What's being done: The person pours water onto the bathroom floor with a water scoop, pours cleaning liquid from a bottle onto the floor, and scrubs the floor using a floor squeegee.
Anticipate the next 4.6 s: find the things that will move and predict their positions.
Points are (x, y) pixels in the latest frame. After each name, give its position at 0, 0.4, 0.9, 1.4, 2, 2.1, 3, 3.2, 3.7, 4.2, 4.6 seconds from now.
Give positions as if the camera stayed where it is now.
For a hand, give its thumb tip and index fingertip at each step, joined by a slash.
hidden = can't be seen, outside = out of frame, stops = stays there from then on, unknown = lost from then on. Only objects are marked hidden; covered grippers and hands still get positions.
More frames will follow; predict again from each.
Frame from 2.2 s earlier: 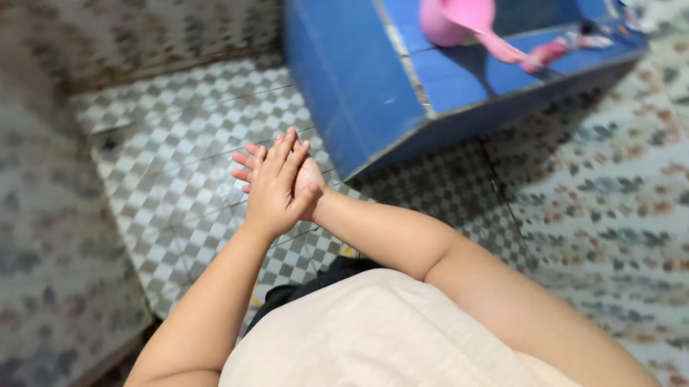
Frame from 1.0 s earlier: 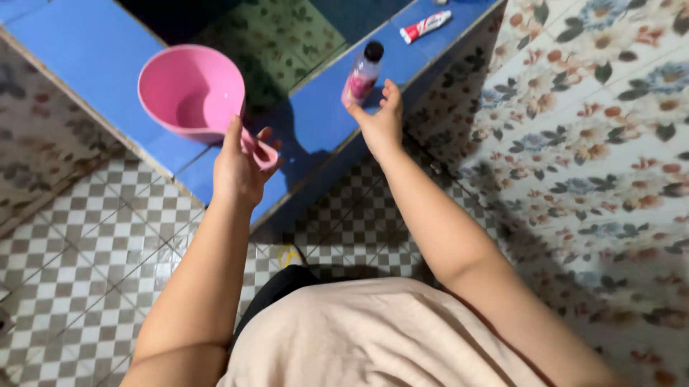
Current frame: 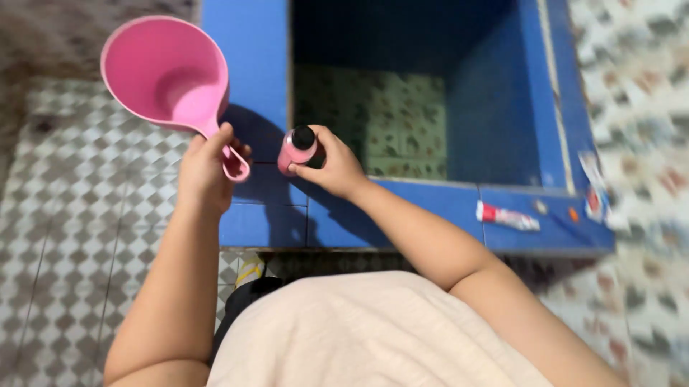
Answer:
pink plastic water scoop: (172, 84) (61, 220) (4, 247) (292, 113) (461, 89) (466, 88) (411, 117) (395, 134) (334, 229) (228, 366) (215, 348)
clear bottle of pink cleaner: (298, 154) (239, 130) stops
black bottle cap: (304, 138) (238, 108) (229, 97) stops
left hand: (225, 125)/(227, 132) (148, 235)/(152, 235) (111, 263)/(119, 259) (319, 183)/(312, 161) (392, 186)/(371, 168) (388, 187)/(368, 166) (360, 193)/(348, 188) (341, 210)/(326, 206) (260, 328)/(246, 325) outside outside
right hand: (291, 168)/(301, 131) (231, 140)/(239, 108) (236, 132)/(261, 87) (330, 153)/(304, 172) (444, 131)/(452, 128) (462, 136)/(469, 122) (423, 141)/(422, 148) (413, 153)/(412, 160) (374, 231)/(369, 235) (286, 343)/(285, 346) (255, 338)/(258, 342)

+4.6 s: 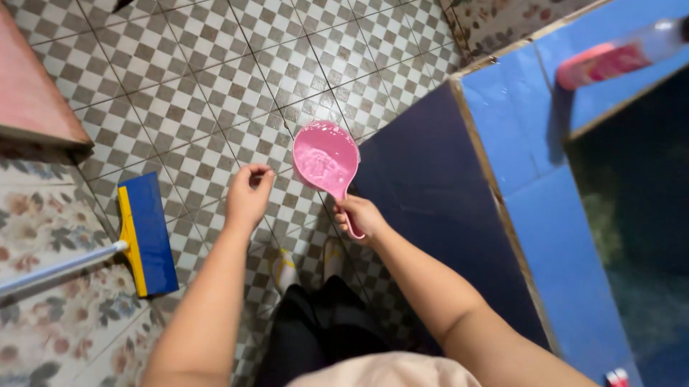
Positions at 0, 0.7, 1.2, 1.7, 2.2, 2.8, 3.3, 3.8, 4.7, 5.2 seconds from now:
pink plastic water scoop: (328, 164) (355, 120) (391, 60) (386, 43) (563, 62) (638, 234) (579, 216) (622, 185) (317, 203) (298, 187)
left hand: (273, 174)/(268, 171) (271, 148)/(268, 148) (284, 132)/(280, 130) (286, 134)/(281, 130) (402, 145)/(395, 137) (523, 185)/(512, 176) (523, 199)/(511, 189) (488, 212)/(476, 201) (205, 248)/(199, 240) (195, 230)/(192, 227)
right hand: (339, 199)/(338, 204) (339, 131)/(340, 132) (361, 100)/(388, 82) (378, 113)/(397, 92) (557, 194)/(579, 168) (636, 282)/(647, 280) (591, 257)/(594, 263) (654, 265)/(651, 262) (325, 277)/(326, 276) (298, 215)/(297, 220)

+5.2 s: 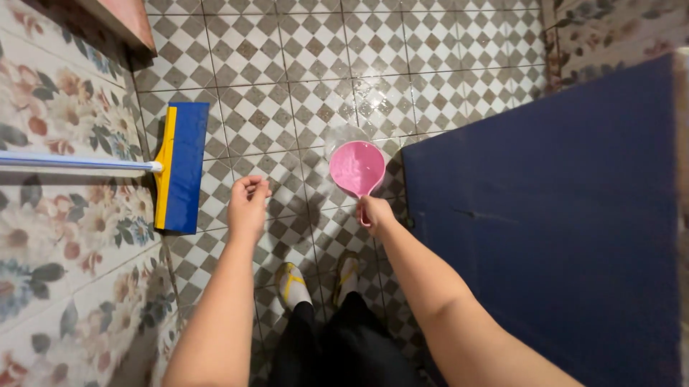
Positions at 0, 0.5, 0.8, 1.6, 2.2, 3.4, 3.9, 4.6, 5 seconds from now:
pink plastic water scoop: (357, 173) (374, 134) (411, 113) (600, 121) outside outside stops
left hand: (266, 182)/(261, 179) (265, 175)/(261, 173) (280, 178)/(277, 175) (318, 169)/(311, 160) (489, 200)/(477, 187) outside outside outside outside
right hand: (360, 200)/(358, 205) (359, 167)/(364, 163) (392, 165)/(412, 145) (542, 223)/(561, 195) outside outside outside outside outside

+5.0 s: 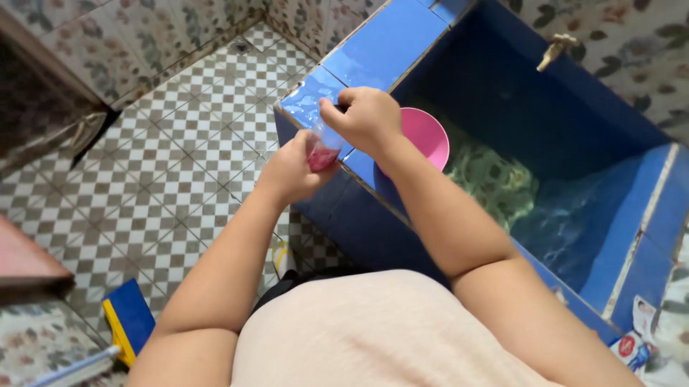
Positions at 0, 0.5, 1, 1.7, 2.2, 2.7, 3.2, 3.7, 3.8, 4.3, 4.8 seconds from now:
clear bottle of pink cleaner: (322, 148) (299, 224) (274, 215) (197, 189) (179, 183) (177, 174) (175, 170) (173, 170) (173, 170) stops
black bottle cap: (340, 109) (326, 178) (314, 178) (243, 176) (232, 174) (230, 169) (228, 169) (227, 170) (227, 169) (225, 171) (222, 172)
left hand: (338, 164)/(315, 131) (317, 239)/(316, 222) (297, 247)/(284, 214) (203, 222)/(178, 180) (185, 208)/(165, 167) (174, 198)/(161, 155) (169, 193)/(160, 150) (164, 189)/(159, 147) (162, 189)/(158, 147) (157, 188)/(156, 148) (153, 189)/(152, 147)
right hand: (321, 102)/(338, 115) (315, 179)/(317, 168) (314, 187)/(309, 162) (251, 189)/(243, 157) (238, 188)/(227, 155) (237, 184)/(228, 152) (236, 183)/(227, 152) (233, 185)/(227, 155) (233, 186)/(225, 155) stops

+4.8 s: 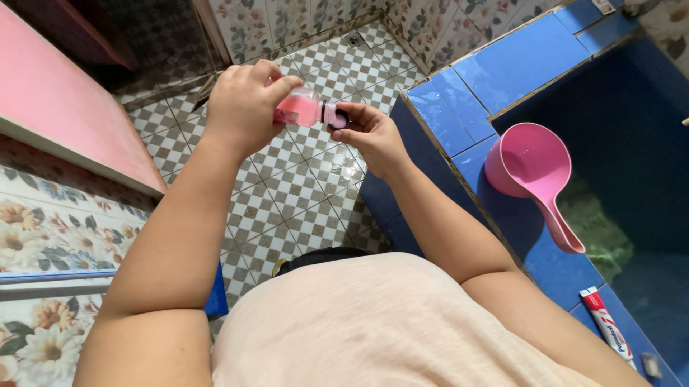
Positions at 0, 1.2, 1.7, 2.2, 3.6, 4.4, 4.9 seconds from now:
clear bottle of pink cleaner: (293, 109) (263, 108) (251, 95) (294, 27) outside outside outside
black bottle cap: (338, 119) (311, 104) (311, 89) (361, 20) outside outside outside
left hand: (282, 118)/(297, 82) (270, 132)/(262, 87) (268, 108)/(255, 81) (309, 37)/(296, 18) outside outside outside
right hand: (338, 132)/(337, 108) (310, 117)/(309, 93) (309, 102)/(313, 79) (360, 30)/(363, 10) outside outside outside

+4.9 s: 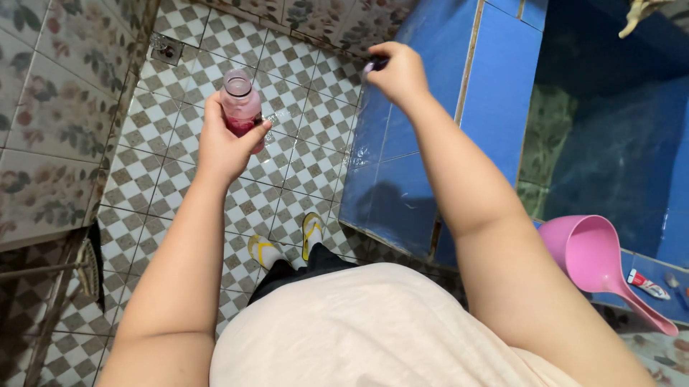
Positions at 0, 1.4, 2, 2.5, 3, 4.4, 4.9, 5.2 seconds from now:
clear bottle of pink cleaner: (243, 111) (244, 130) (248, 128) (246, 117) (246, 114) (257, 120) (173, 141) (70, 195)
black bottle cap: (376, 65) (303, 93) (302, 113) (302, 113) (302, 112) (310, 115) (264, 109) (180, 121)
left hand: (269, 124)/(236, 96) (260, 151)/(234, 109) (249, 149)/(248, 101) (234, 135)/(250, 89) (233, 130)/(252, 85) (250, 137)/(261, 94) (202, 164)/(155, 114) (111, 209)/(33, 176)
right hand: (368, 69)/(372, 48) (307, 110)/(303, 77) (305, 132)/(298, 97) (306, 130)/(298, 96) (306, 129)/(298, 95) (314, 131)/(306, 97) (269, 127)/(257, 92) (187, 136)/(176, 103)

